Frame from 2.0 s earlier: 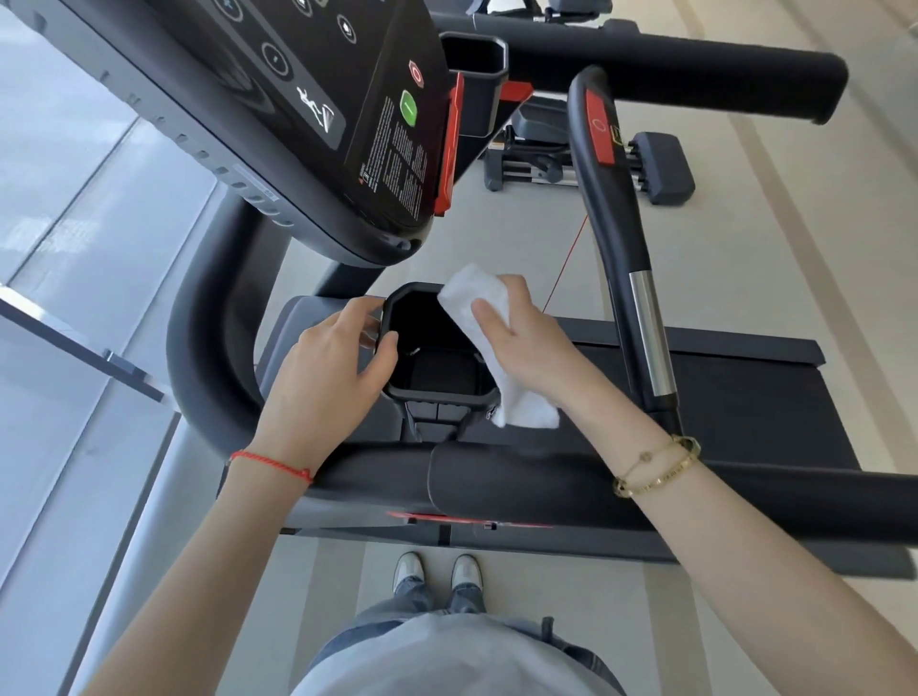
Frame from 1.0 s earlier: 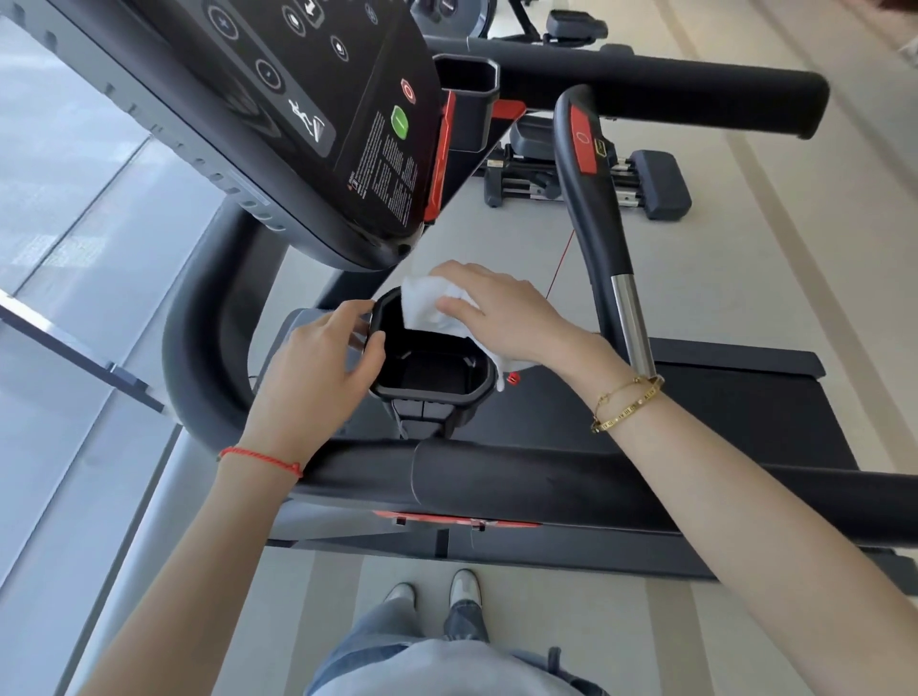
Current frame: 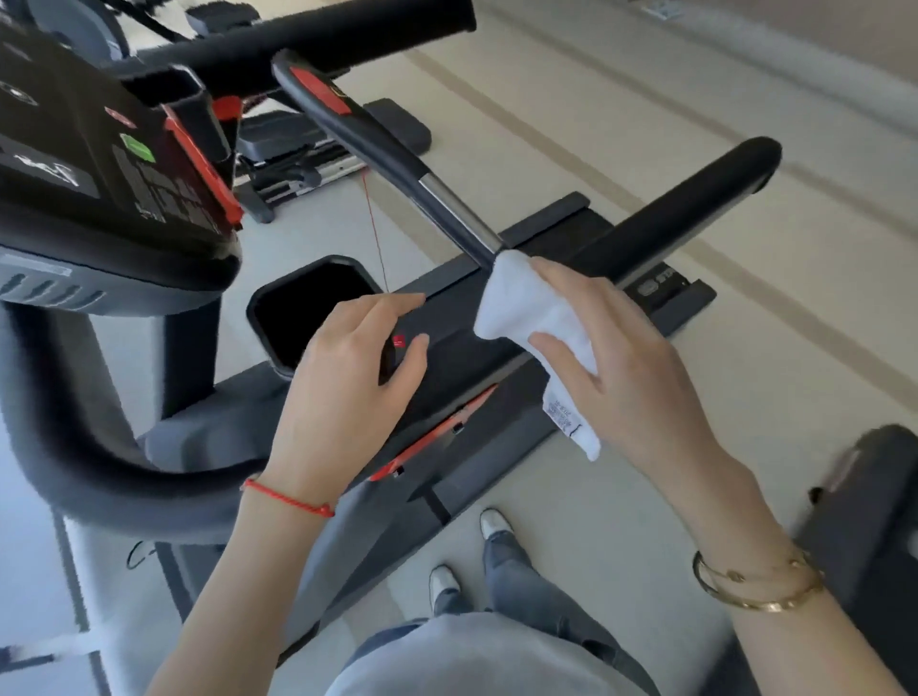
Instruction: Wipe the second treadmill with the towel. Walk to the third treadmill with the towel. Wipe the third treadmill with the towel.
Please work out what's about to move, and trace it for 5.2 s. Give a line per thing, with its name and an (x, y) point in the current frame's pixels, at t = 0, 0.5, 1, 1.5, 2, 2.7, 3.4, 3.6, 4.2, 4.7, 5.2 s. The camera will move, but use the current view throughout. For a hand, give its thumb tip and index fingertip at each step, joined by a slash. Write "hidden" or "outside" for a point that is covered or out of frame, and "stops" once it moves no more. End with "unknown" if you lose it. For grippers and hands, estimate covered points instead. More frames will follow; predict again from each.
white towel: (529, 324) (754, 443) outside outside outside outside outside outside outside outside outside
left hand: (415, 339)/(417, 299) (650, 380)/(660, 349) outside outside outside outside outside outside outside outside outside
right hand: (546, 333)/(543, 265) (760, 459)/(786, 407) outside outside outside outside outside outside outside outside outside

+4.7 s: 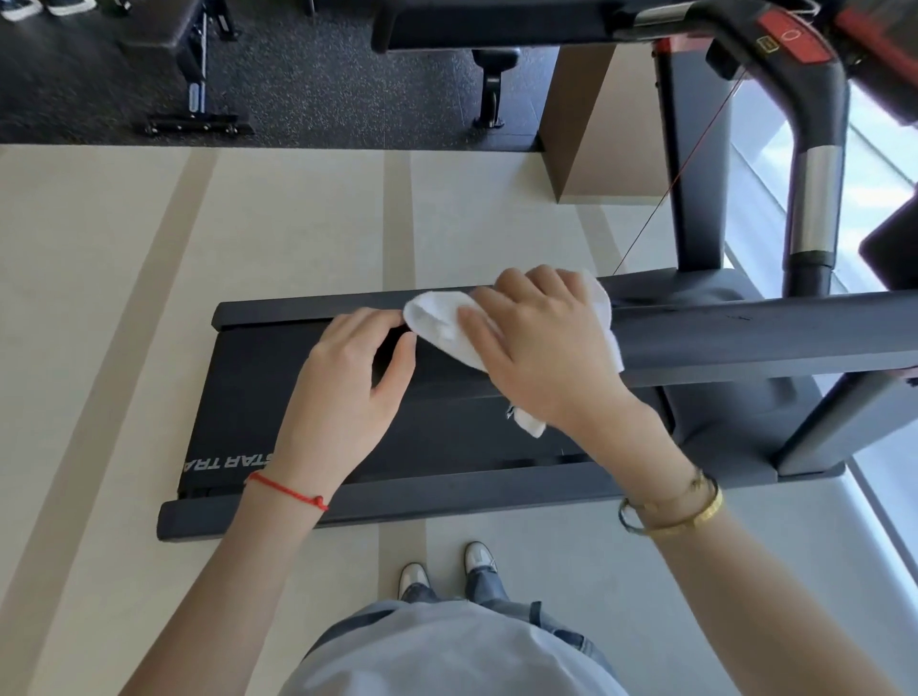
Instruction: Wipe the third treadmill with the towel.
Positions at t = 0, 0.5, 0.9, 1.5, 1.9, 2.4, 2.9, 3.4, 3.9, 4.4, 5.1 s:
white towel: (459, 327) (466, 333) (459, 334) (447, 320) (491, 315) (457, 325) (497, 321) (644, 312) (717, 313) (697, 314) (619, 320)
left hand: (403, 336)/(412, 325) (402, 336)/(416, 322) (397, 334)/(409, 325) (399, 334)/(410, 322) (403, 331)/(414, 315) (400, 336)/(409, 328) (433, 328)/(447, 314) (559, 304)/(565, 302) (623, 293)/(604, 323) (618, 293)/(607, 318) (532, 295)/(525, 312)
right hand: (483, 303)/(496, 325) (485, 317)/(487, 311) (474, 324)/(475, 310) (454, 282)/(487, 323) (505, 291)/(518, 309) (477, 310)/(482, 318) (526, 297)/(525, 316) (678, 285)/(668, 306) (756, 284)/(739, 305) (718, 286)/(719, 315) (618, 285)/(630, 320)

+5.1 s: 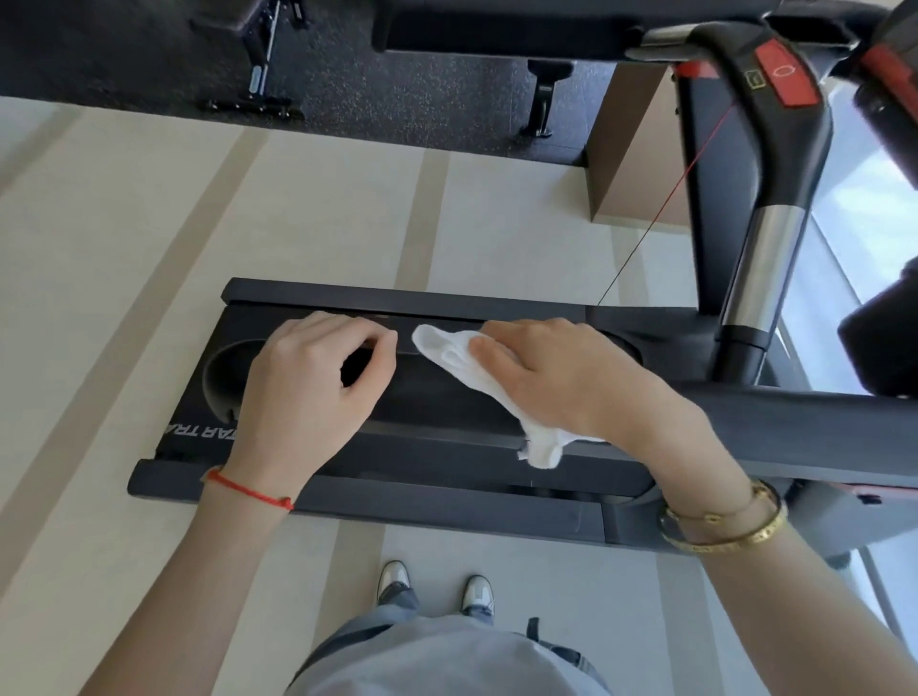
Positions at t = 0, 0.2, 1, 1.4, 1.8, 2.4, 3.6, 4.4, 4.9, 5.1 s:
white towel: (476, 373) (429, 362) (462, 374) (607, 383) (653, 392) (680, 400) (531, 376) (351, 359) (333, 358) (348, 353)
left hand: (377, 331)/(380, 346) (358, 320)/(359, 341) (401, 336)/(372, 385) (505, 345)/(482, 374) (559, 349)/(529, 392) (557, 347)/(526, 394) (435, 347)/(430, 369) (264, 337)/(288, 320) (259, 338)/(287, 321) (260, 339)/(289, 328)
right hand: (475, 334)/(495, 373) (425, 329)/(455, 368) (481, 362)/(497, 369) (640, 366)/(637, 378) (704, 373)/(685, 378) (726, 390)/(710, 374) (542, 345)/(570, 376) (344, 326)/(376, 363) (334, 322)/(366, 362) (344, 313)/(379, 355)

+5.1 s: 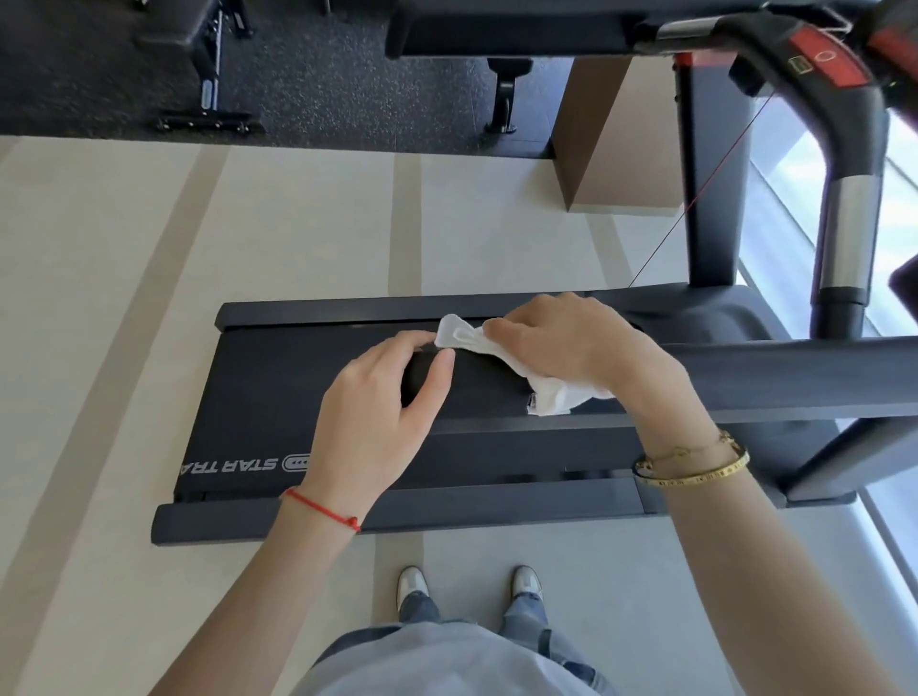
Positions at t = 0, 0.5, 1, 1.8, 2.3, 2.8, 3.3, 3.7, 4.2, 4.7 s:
white towel: (502, 356) (535, 357) (546, 354) (823, 351) outside outside outside outside outside outside
left hand: (445, 351)/(444, 338) (446, 349)/(453, 338) (473, 339)/(482, 340) (731, 336)/(726, 341) (882, 336)/(859, 347) outside/(891, 352) outside/(887, 352) outside/(896, 341) outside outside
right hand: (497, 317)/(531, 354) (555, 342)/(561, 345) (561, 353)/(560, 337) (859, 339)/(835, 333) outside outside outside outside outside outside

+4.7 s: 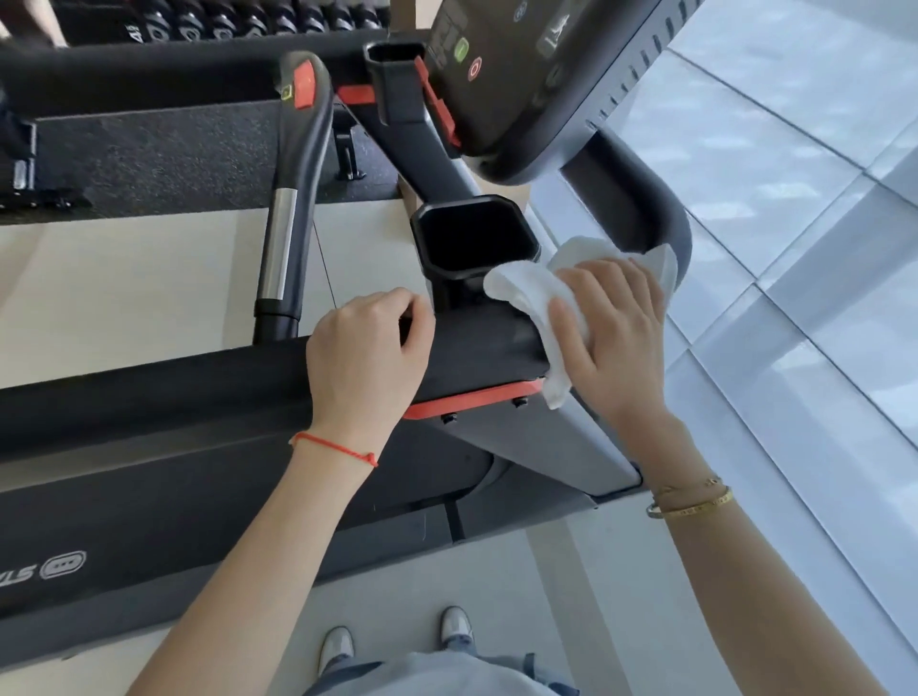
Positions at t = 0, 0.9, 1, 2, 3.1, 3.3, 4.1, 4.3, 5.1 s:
white towel: (551, 293) (532, 295) (532, 298) (504, 226) (457, 212) (500, 222) (450, 215) (418, 227) (499, 225)
left hand: (416, 290)/(410, 333) (408, 298)/(394, 354) (406, 299)/(394, 354) (427, 236)/(412, 218) (432, 231)/(426, 212) (430, 231)/(423, 212) (431, 234)/(421, 212) (428, 235)/(423, 246) (429, 235)/(415, 214)
right hand: (567, 292)/(564, 287) (539, 306)/(542, 295) (537, 307)/(538, 296) (497, 209)/(494, 190) (475, 209)/(448, 174) (499, 228)/(495, 173) (471, 207)/(442, 181) (432, 212)/(397, 201) (500, 226)/(497, 185)

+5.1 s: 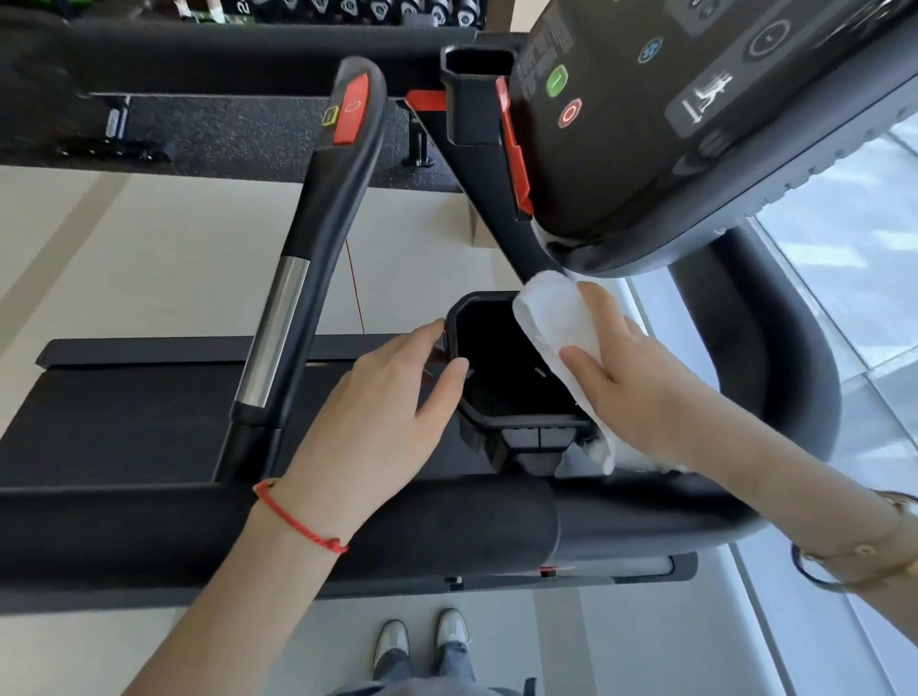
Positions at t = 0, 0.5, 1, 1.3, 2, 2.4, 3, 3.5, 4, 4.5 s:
white towel: (562, 336) (575, 349) (581, 361) (565, 365) (498, 343) (486, 354) (520, 411) (583, 357) (597, 358) (555, 338)
left hand: (463, 357)/(453, 310) (462, 361)/(452, 309) (423, 323)/(436, 288) (427, 342)/(449, 296) (368, 375)/(392, 329) (393, 380)/(407, 327) (413, 361)/(424, 314) (463, 356)/(442, 302) (470, 356)/(453, 303) (464, 342)/(462, 284)
right hand: (562, 341)/(569, 281) (573, 347)/(581, 320) (598, 363)/(590, 302) (583, 405)/(557, 345) (429, 392)/(402, 327) (433, 396)/(401, 330) (531, 427)/(492, 375) (578, 380)/(601, 299) (590, 353)/(604, 294) (566, 368)/(547, 295)

